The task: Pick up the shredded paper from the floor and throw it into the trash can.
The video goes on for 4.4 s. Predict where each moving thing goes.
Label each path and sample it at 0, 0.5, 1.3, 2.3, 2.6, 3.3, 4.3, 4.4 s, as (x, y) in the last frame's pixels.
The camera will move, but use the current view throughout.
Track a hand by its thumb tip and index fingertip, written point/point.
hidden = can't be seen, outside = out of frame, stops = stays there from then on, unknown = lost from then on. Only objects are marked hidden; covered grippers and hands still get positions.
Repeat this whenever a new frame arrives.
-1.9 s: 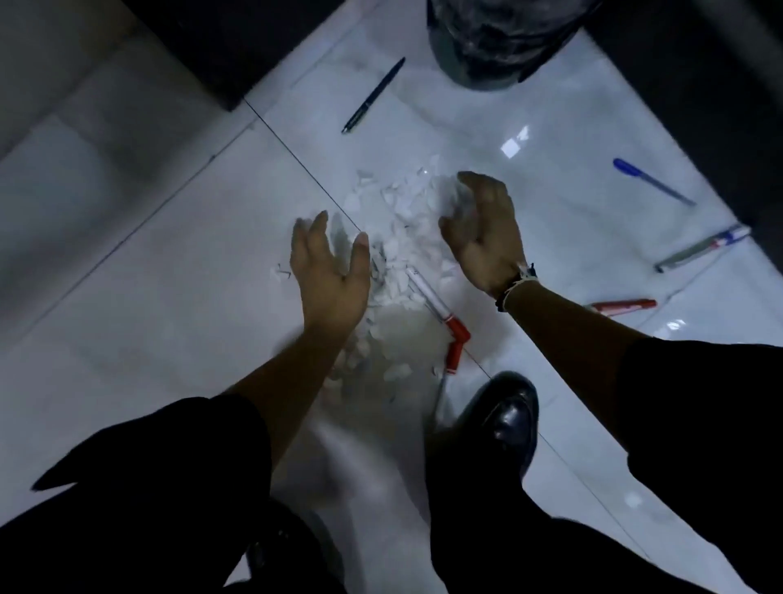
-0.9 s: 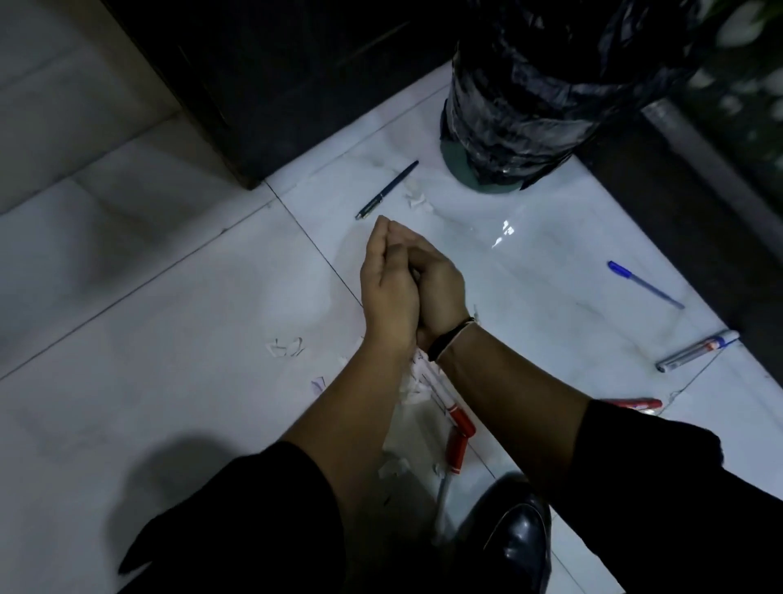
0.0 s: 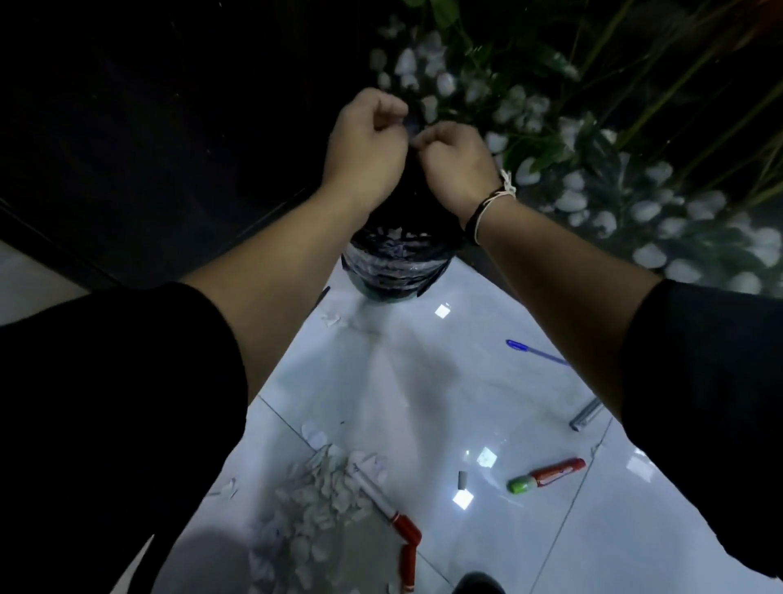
white shredded paper scraps: (324, 496) (324, 496) (293, 513) (340, 272) (407, 119) (334, 490) stops
left hand: (396, 142)/(407, 122) (297, 330)/(299, 311) (254, 520)/(232, 488) (288, 250)/(319, 286) (366, 81)/(381, 126) (400, 177)/(403, 171) (361, 249)/(360, 233) (340, 309)/(339, 294)
right hand: (422, 156)/(409, 160) (348, 335)/(346, 315) (281, 545)/(261, 469) (314, 257)/(333, 297) (393, 92)/(406, 135) (447, 157)/(423, 142) (451, 253)/(434, 237) (413, 315)/(395, 306)

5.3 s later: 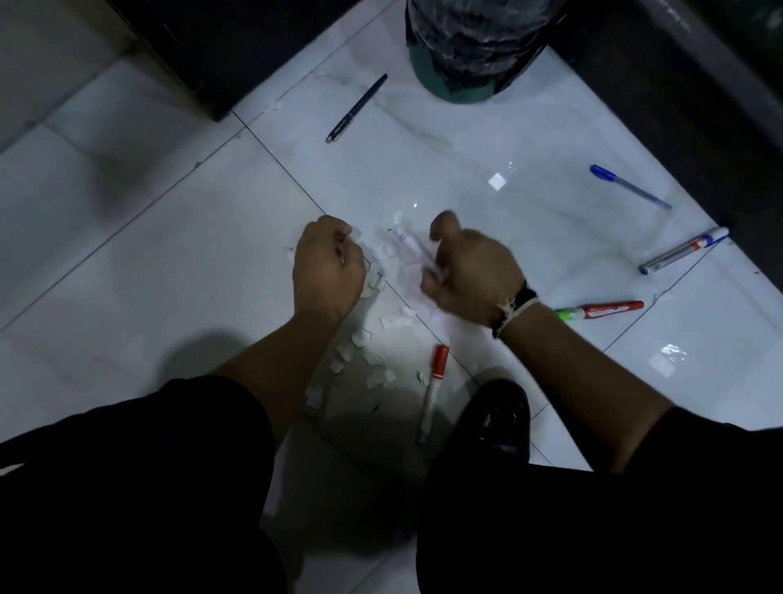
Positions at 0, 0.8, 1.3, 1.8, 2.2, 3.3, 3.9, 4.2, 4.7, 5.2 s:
white shredded paper scraps: (377, 294) (377, 294) (373, 283) (373, 269) (392, 221) outside outside outside (324, 311) (372, 351)
white marker with red cap: (422, 255) (495, 172) (500, 187) stops
left hand: (344, 239)/(342, 230) (330, 243)/(307, 222) (361, 287)/(356, 256) (364, 253)/(350, 272) (347, 77)/(370, 139) outside (326, 234)/(325, 241) (314, 311)/(277, 280) (333, 318)/(288, 287) (350, 298)/(324, 261)
right hand: (430, 262)/(441, 227) (491, 188)/(494, 176) (371, 293)/(366, 247) (382, 263)/(390, 258) (398, 89)/(420, 138) outside (424, 257)/(427, 238) (352, 306)/(353, 276) (352, 330)/(354, 282) (370, 294)/(367, 247)

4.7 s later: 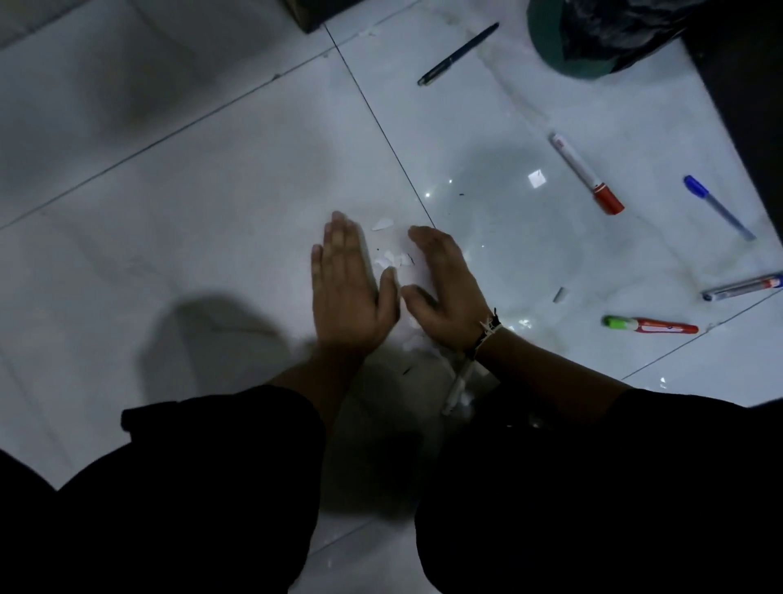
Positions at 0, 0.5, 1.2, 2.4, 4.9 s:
white shredded paper scraps: (391, 260) (417, 313) (417, 313) (414, 345) (440, 319)
white marker with red cap: (459, 385) (459, 385) (464, 362) (537, 316) (537, 316)
left hand: (386, 270)/(348, 228) (407, 255)/(388, 210) (405, 255)/(389, 210) (418, 320)/(425, 288) outside
right hand: (407, 286)/(417, 238) (441, 253)/(442, 204) (472, 323)/(503, 322) (401, 354)/(432, 295) outside

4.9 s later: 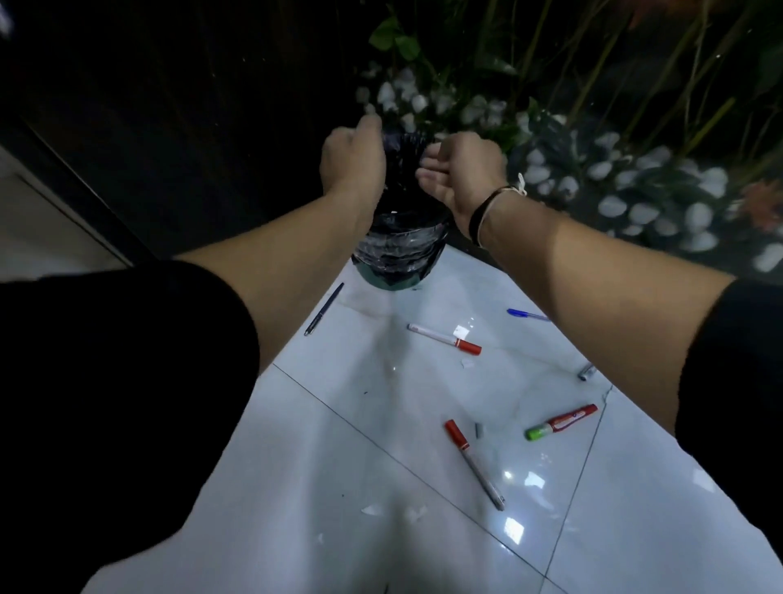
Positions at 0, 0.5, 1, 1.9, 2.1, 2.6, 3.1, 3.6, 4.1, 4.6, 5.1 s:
white shredded paper scraps: (398, 512) (398, 512) (398, 512) (398, 512) (398, 512) (398, 512) (398, 512) (398, 512) (392, 520) (387, 527) (381, 535)
left hand: (370, 124)/(379, 146) (397, 321)/(394, 315) (405, 305)/(417, 296) (456, 203)/(446, 213) (395, 194)/(386, 203) (361, 194)/(367, 180) (334, 292)/(332, 282) (338, 554)/(319, 501) (381, 545)/(360, 490) (381, 542)/(371, 496) (377, 544)/(364, 491)
right hand: (433, 160)/(429, 185) (457, 372)/(459, 360) (474, 385)/(459, 370) (475, 388)/(461, 371) (477, 386)/(462, 371) (418, 178)/(414, 174) (397, 302)/(378, 296) (430, 532)/(426, 500) (422, 530)/(422, 479) (479, 438)/(475, 423) (404, 528)/(392, 527)

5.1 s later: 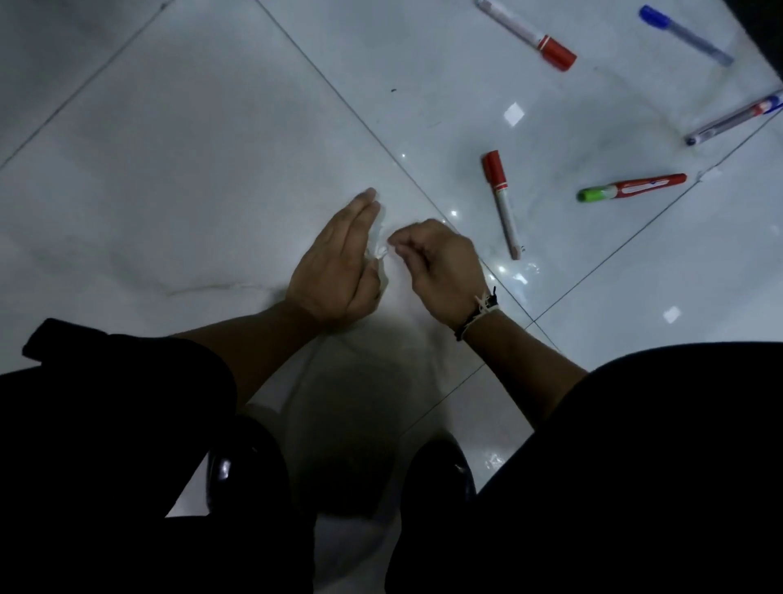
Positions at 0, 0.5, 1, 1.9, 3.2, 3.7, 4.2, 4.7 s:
white shredded paper scraps: (382, 250) (367, 259) hidden hidden hidden hidden hidden hidden
left hand: (377, 253)/(371, 202) (361, 237)/(357, 202) (341, 185)/(339, 213) (367, 205)/(334, 196) (337, 166)/(316, 178) outside unknown
right hand: (408, 246)/(396, 242) (361, 266)/(358, 220) (377, 224)/(389, 232) (392, 182)/(428, 217) (395, 175)/(431, 203) outside unknown

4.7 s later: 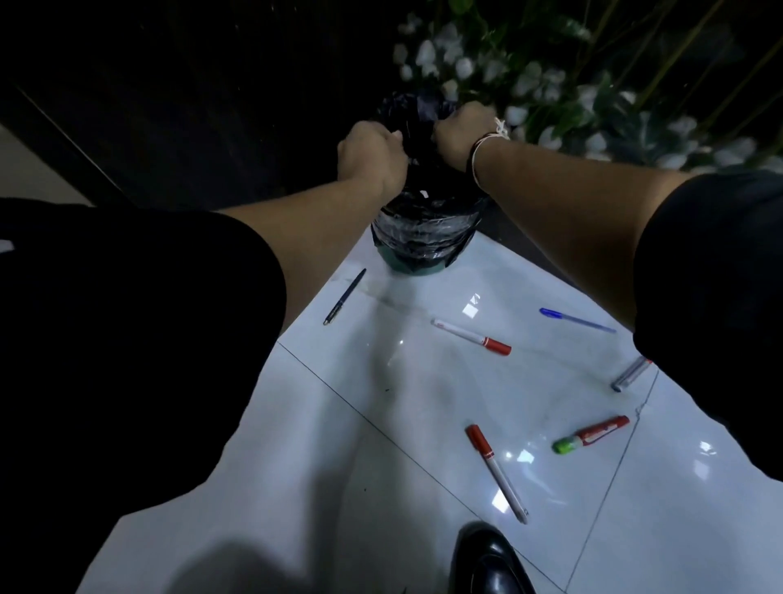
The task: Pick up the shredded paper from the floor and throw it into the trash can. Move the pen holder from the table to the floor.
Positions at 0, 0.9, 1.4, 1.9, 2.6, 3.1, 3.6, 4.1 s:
left hand: (396, 127)/(399, 157) (428, 239)/(426, 235) (344, 489)/(334, 457) (378, 561)/(369, 508) (409, 159)/(396, 180) outside unknown
right hand: (442, 123)/(444, 134) (481, 223)/(477, 227) (401, 467)/(395, 446) (386, 566)/(373, 499) (432, 159)/(423, 159) outside unknown

